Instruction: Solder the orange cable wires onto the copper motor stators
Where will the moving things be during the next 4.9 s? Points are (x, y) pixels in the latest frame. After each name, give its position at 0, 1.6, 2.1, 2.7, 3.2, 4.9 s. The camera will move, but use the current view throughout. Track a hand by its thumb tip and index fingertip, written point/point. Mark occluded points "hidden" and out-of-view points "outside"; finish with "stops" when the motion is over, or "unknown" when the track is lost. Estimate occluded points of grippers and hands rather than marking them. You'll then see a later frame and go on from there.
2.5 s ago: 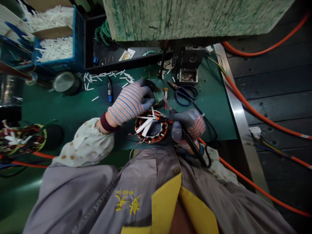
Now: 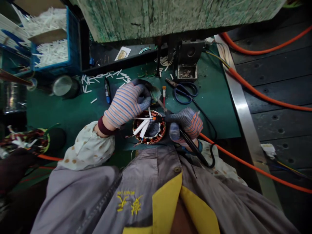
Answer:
copper stator with orange cable: (149, 127) (149, 127) (149, 127) (149, 127) (153, 123) (306, 119)
black soldering iron: (177, 126) (198, 84) (189, 66) stops
blue marker pen: (108, 91) (108, 91) (106, 87) (120, 115) (108, 100) (111, 101)
left hand: (147, 98)/(146, 97) (149, 98)/(147, 98) (112, 94)/(105, 86) (122, 116)/(127, 112) (130, 81)/(132, 75) (148, 96)/(157, 92)
right hand: (167, 123)/(163, 118) (177, 84)/(173, 82) (156, 108)/(156, 101) (160, 121)/(156, 107) (151, 131)/(155, 130) (255, 80)/(273, 84)

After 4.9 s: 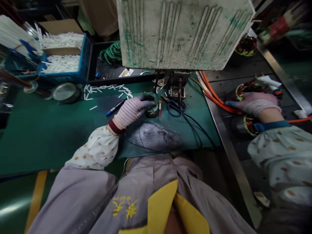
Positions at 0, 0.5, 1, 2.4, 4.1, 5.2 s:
copper stator with orange cable: (254, 93) (295, 87) (164, 141) (150, 140) (152, 140) (149, 138)
blue marker pen: (116, 108) (119, 105) (121, 103) (115, 108) stops
small red flux brush: (160, 109) (160, 109) (160, 109) (160, 109) (160, 109) (161, 120)
left hand: (148, 107)/(155, 104) (127, 92)/(122, 93) (117, 95)/(119, 93) (150, 117)/(147, 118) (154, 131)/(151, 128) (148, 105)/(150, 102)
right hand: (226, 103)/(238, 107) (255, 82)/(277, 86) (166, 149)/(159, 149) (143, 128)/(141, 126) unknown

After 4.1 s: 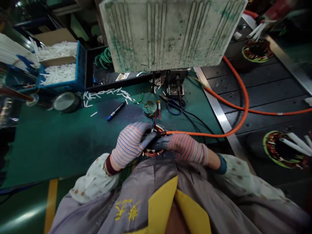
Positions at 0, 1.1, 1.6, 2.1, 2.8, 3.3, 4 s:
copper stator with orange cable: (154, 140) (151, 139) (151, 139) (153, 140) (150, 135) stops
black soldering iron: (178, 85) (178, 85) (178, 85) (192, 92) (169, 125) (168, 122) (179, 138)
small red flux brush: (159, 109) (161, 120) (162, 114) stops
left hand: (155, 132)/(152, 129) (147, 106)/(149, 103) (146, 106)/(148, 101) (160, 128)/(159, 128) (149, 117)/(146, 117) (148, 111)/(147, 113) (146, 113)/(146, 113)

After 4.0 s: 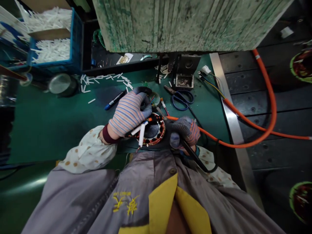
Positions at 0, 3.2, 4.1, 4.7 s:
black soldering iron: (179, 137) hidden (168, 117) (167, 115)
left hand: (147, 106)/(147, 105) (146, 102)/(147, 100) (147, 101)/(147, 102) (149, 99)/(147, 100)

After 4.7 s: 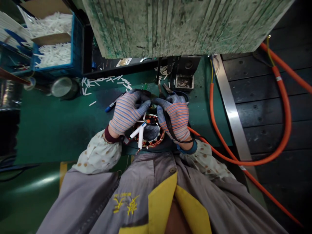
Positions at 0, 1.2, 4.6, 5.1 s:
black soldering iron: (167, 118) (175, 133) hidden hidden
right hand: (158, 107)/(153, 100) (165, 129)/(158, 125) unknown

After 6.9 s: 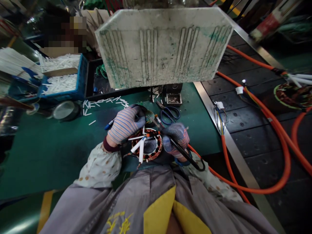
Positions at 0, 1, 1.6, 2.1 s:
black soldering iron: (172, 138) hidden (171, 98) (171, 98)
blue marker pen: (110, 124) (110, 124) (110, 124) (116, 118)
left hand: (141, 117)/(141, 116) (145, 116)/(145, 116) (126, 115)/(128, 113) (118, 122)/(118, 117)

